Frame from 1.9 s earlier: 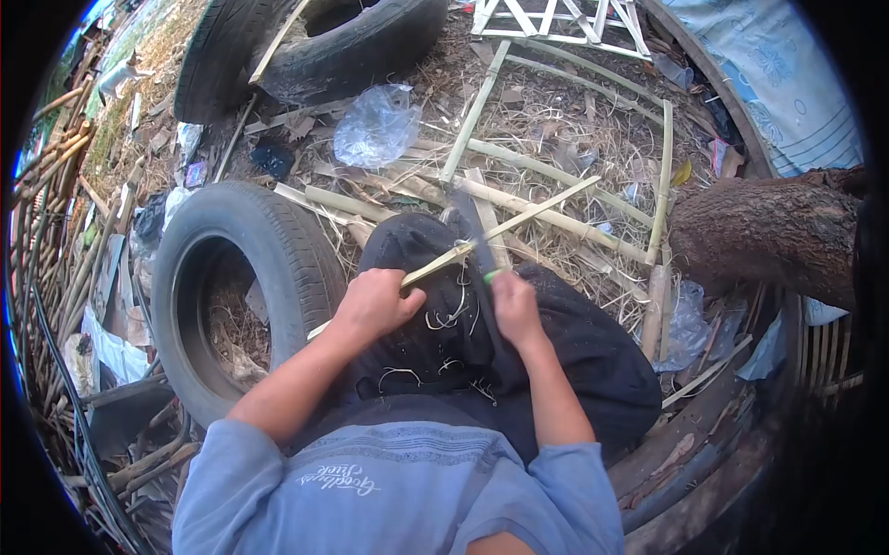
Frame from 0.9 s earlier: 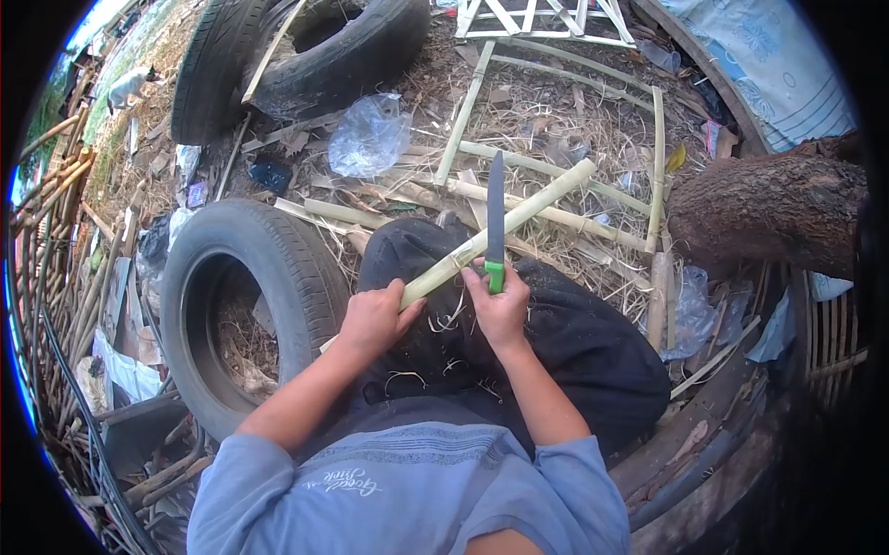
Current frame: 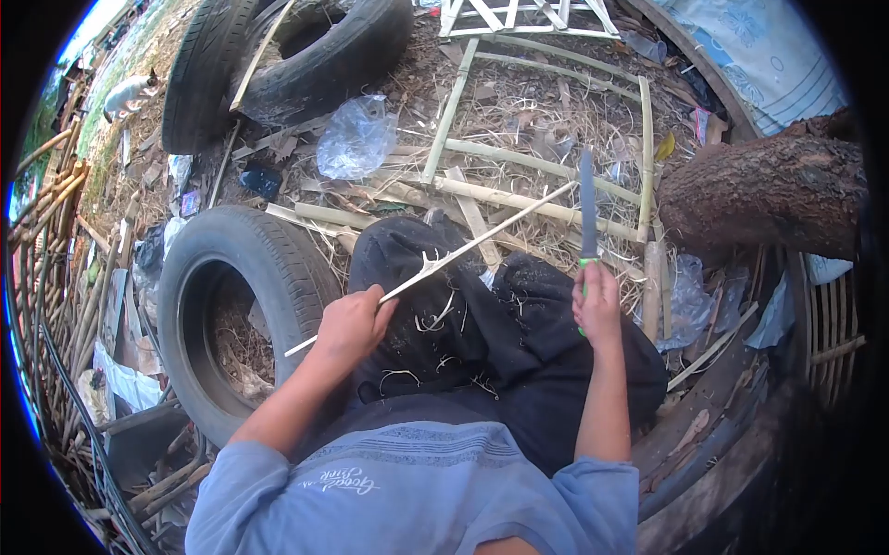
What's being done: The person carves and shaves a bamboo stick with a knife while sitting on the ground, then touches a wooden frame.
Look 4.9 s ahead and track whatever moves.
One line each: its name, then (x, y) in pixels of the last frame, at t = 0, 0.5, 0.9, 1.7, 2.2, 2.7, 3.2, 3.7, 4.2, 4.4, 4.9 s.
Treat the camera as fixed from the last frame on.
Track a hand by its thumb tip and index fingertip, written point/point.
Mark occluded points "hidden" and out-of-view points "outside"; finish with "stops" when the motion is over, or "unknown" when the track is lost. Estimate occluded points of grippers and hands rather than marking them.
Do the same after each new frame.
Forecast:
flat split bamboo strip: (433, 268) (436, 255) (442, 251) (444, 250) (442, 251) (443, 245) (442, 248) (436, 248) (447, 258) stops
knife with green handle: (588, 239) (496, 225) (502, 223) (546, 208) (521, 226) (539, 213) (453, 256) (503, 220) (555, 213) (569, 207) (548, 210)
right hand: (589, 262)/(578, 282) (504, 248)/(504, 260) (509, 243)/(509, 258) (540, 231)/(533, 249) (525, 242)/(522, 254) (544, 233)/(533, 249) (466, 275)/(471, 287) (512, 243)/(507, 257) (559, 233)/(552, 252) (570, 229)/(562, 245) (552, 236)/(546, 250)

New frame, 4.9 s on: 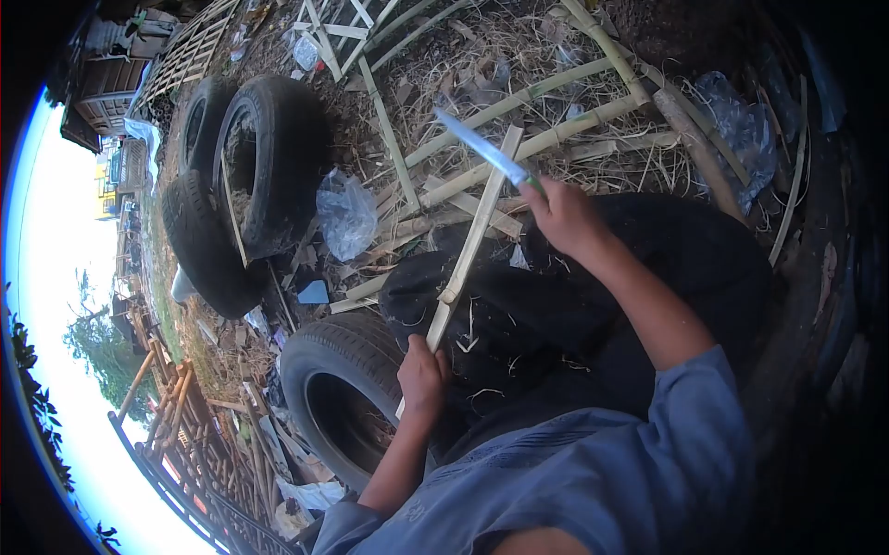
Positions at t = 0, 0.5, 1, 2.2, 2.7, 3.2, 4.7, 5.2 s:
flat split bamboo strip: (461, 272) (461, 264) (459, 276) (454, 282) (458, 274) (598, 243) (591, 149) (568, 147)
knife with green handle: (503, 164) (469, 231) (553, 120) (608, 121) (632, 137) (718, 151) (724, 129) (692, 115)
left hand: (439, 350)/(425, 347) (439, 350)/(425, 348) (437, 348)/(421, 346) (435, 349)/(417, 342) (447, 335)/(439, 337) (551, 303)/(524, 280) (532, 173)/(528, 156) (482, 122)/(469, 94)
right hand: (524, 187)/(537, 200) (503, 239)/(515, 225) (570, 138)/(586, 148) (621, 134)/(635, 147) (642, 187)/(646, 192) (671, 187)/(684, 213) (692, 141)/(697, 163) (666, 141)/(675, 161)

